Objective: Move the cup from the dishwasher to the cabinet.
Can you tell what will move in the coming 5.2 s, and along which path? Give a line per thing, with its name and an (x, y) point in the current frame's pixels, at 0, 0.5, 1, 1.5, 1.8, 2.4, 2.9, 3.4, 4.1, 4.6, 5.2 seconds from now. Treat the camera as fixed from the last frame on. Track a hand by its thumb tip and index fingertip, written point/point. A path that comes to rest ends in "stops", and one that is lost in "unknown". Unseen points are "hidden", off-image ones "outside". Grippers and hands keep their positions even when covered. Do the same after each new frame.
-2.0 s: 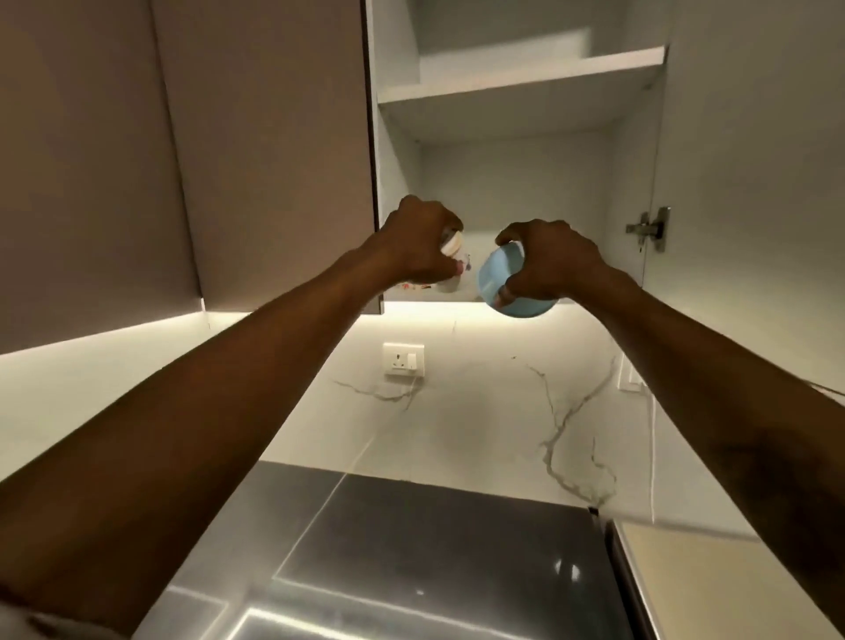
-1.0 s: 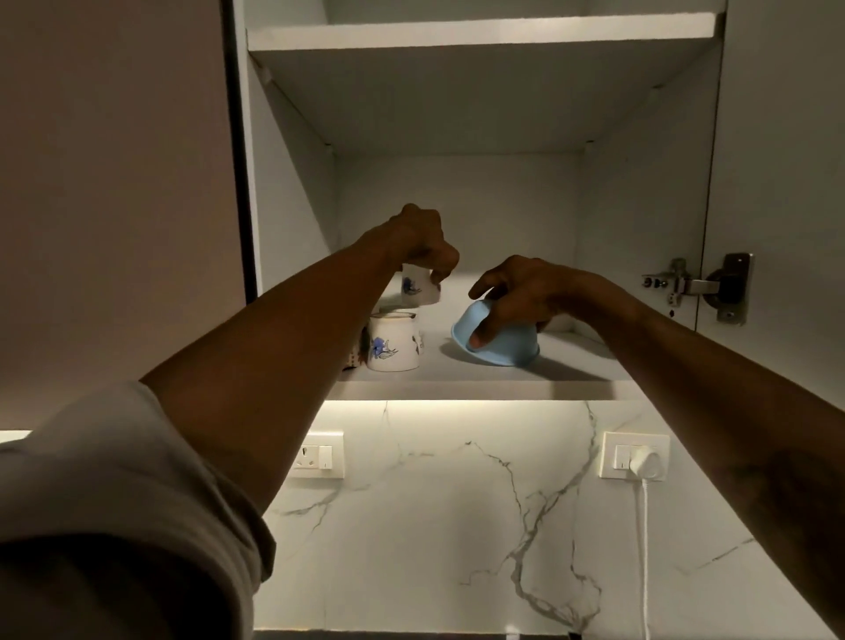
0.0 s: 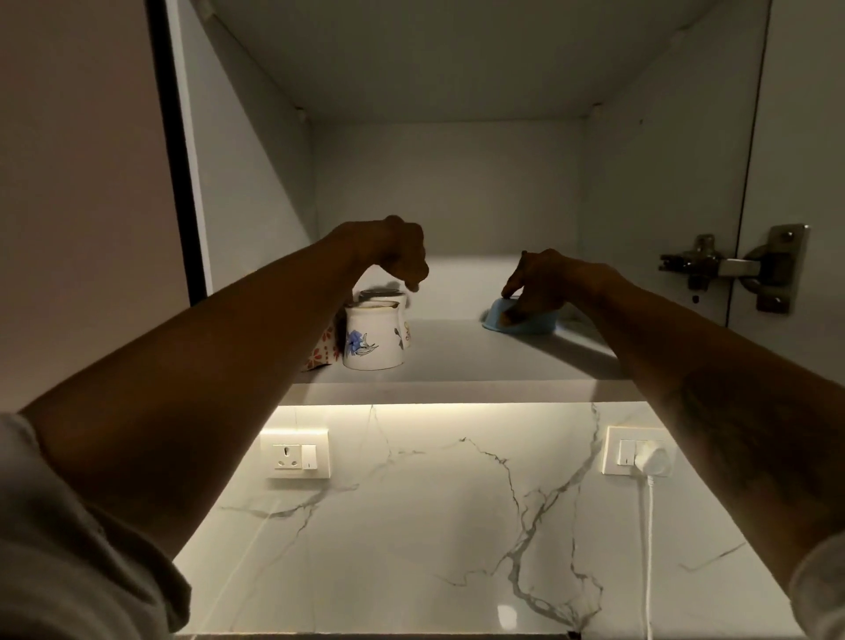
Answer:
light blue bowl: (518, 317) (538, 317) (547, 317) (556, 317) stops
left hand: (418, 288)/(411, 274) (431, 277)/(420, 270) (459, 321)/(451, 289) (475, 582)/(465, 482) outside unknown
right hand: (495, 314)/(505, 295) (551, 324)/(552, 299) (490, 348)/(502, 308) outside/(561, 502) outside unknown

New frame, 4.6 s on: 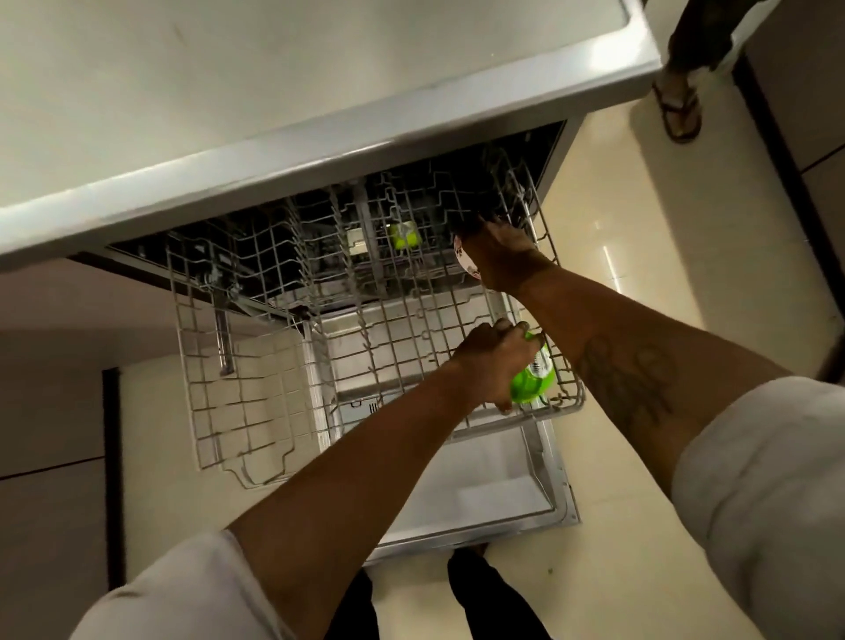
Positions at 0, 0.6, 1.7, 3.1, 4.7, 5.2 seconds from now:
round green bowl: (531, 373) (348, 391) outside hidden hidden hidden
white floral bowl: (478, 251) (425, 305) outside hidden hidden hidden
left hand: (508, 413)/(527, 346) (339, 433)/(342, 346) outside unknown
right hand: (482, 259)/(468, 229) (418, 339)/(413, 286) outside unknown

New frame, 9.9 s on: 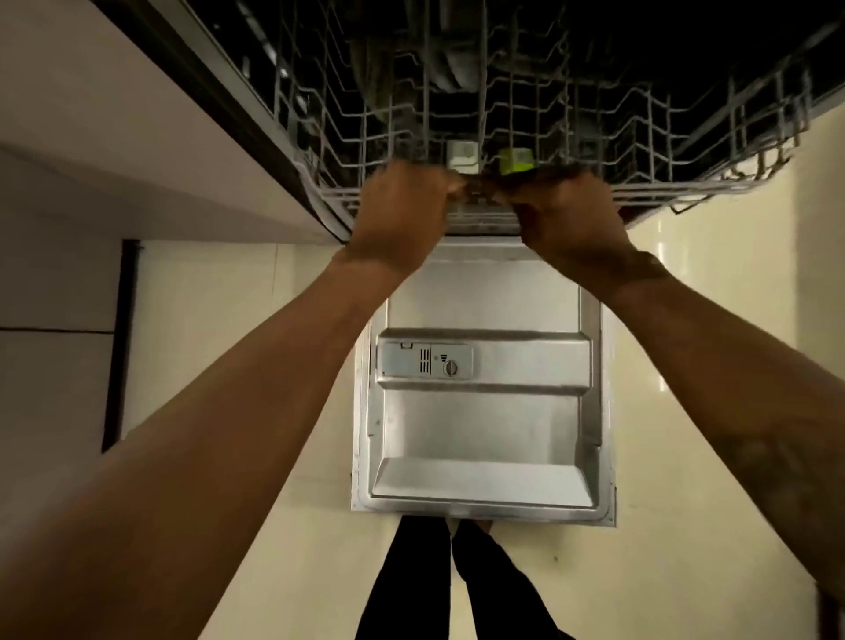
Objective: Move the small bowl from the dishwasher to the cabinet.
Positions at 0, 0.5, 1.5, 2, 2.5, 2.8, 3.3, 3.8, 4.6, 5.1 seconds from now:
small square cream bowl: (462, 156) (462, 156) (462, 156) (462, 156) (461, 238) (461, 298) (463, 381) (468, 420) stops
small square green bowl: (516, 161) (516, 161) (516, 161) (516, 161) (515, 246) (515, 306) (516, 390) (518, 426) stops
upper wire dishwasher rack: (508, 99) (498, 83) (512, 81) (493, 123) stops
lower wire dishwasher rack: (475, 145) (475, 145) (475, 145) (494, 168) (498, 201) (498, 247) (495, 315) (495, 336) (495, 337) (491, 350)
left hand: (438, 191)/(463, 186) (434, 158)/(454, 143) (457, 141)/(443, 140) (468, 216)/(474, 194) (466, 290)/(470, 281) (467, 360)/(470, 350) (476, 445)/(470, 437) (480, 467)/(473, 458) (478, 468)/(473, 456) (468, 439)/(472, 423)
right hand: (511, 192)/(482, 178) (495, 156)/(471, 133) (515, 156)/(501, 138) (494, 222)/(492, 189) (494, 289)/(490, 291) (496, 363)/(487, 359) (488, 445)/(482, 441) (485, 470)/(478, 466) (484, 472)/(482, 469) (492, 448)/(495, 451)

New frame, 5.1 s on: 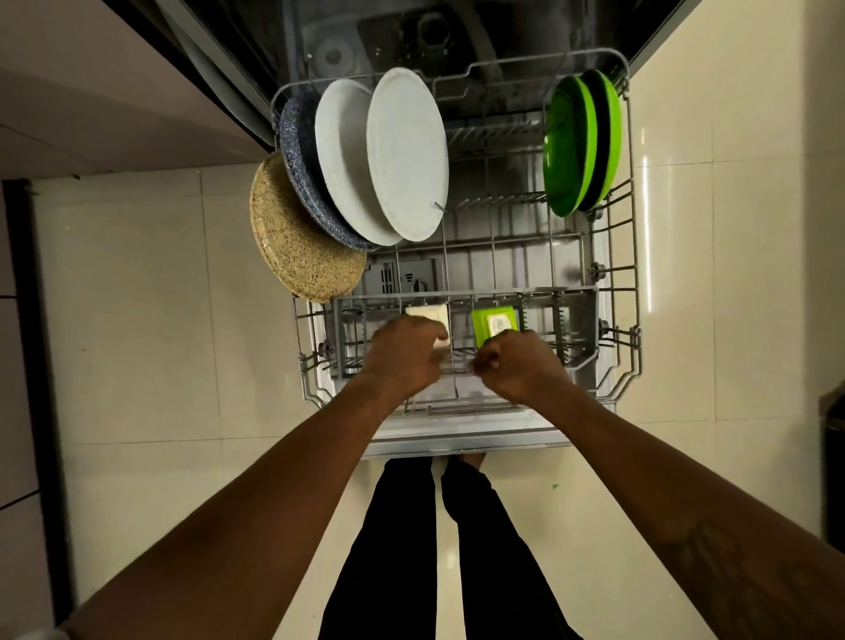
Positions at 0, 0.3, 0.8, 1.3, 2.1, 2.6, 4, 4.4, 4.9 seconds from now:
left hand: (440, 358)/(445, 339) (436, 352)/(438, 304) (419, 349)/(445, 300) (420, 357)/(444, 315) unknown
right hand: (471, 366)/(475, 370) (476, 329)/(503, 311) (476, 343)/(501, 304) (481, 340)/(511, 300) unknown

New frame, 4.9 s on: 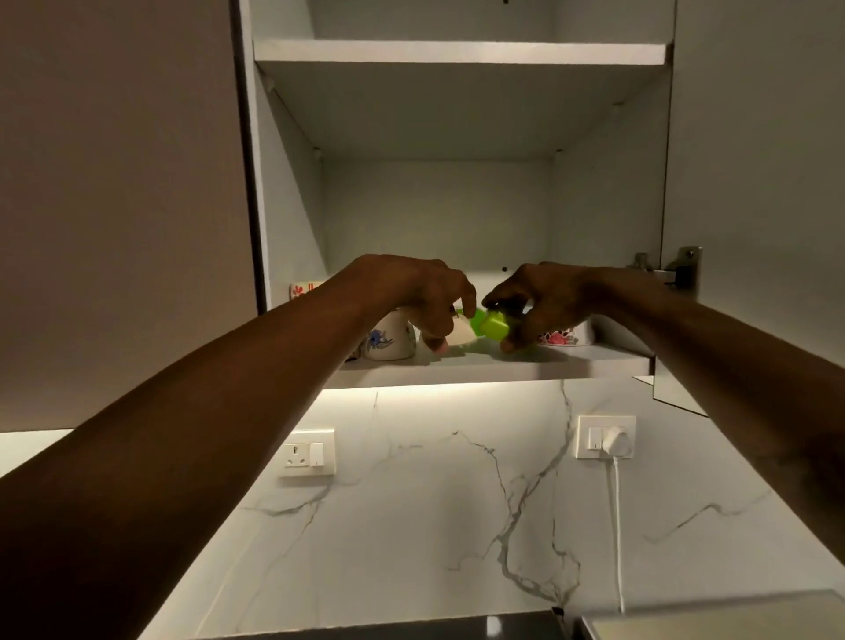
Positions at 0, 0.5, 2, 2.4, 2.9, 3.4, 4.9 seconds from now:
small square green bowl: (492, 325) (504, 344) hidden hidden hidden hidden hidden
brown cabinet door with white inside: (763, 185) (763, 185) (763, 185) (763, 185) (763, 185) (769, 112) (506, 185)
left hand: (444, 346)/(469, 309) (457, 352)/(474, 326) (442, 455)/(439, 354) outside/(603, 456) unknown
right hand: (502, 345)/(486, 305) (519, 353)/(483, 324) (480, 451)/(473, 350) outside/(639, 423) unknown

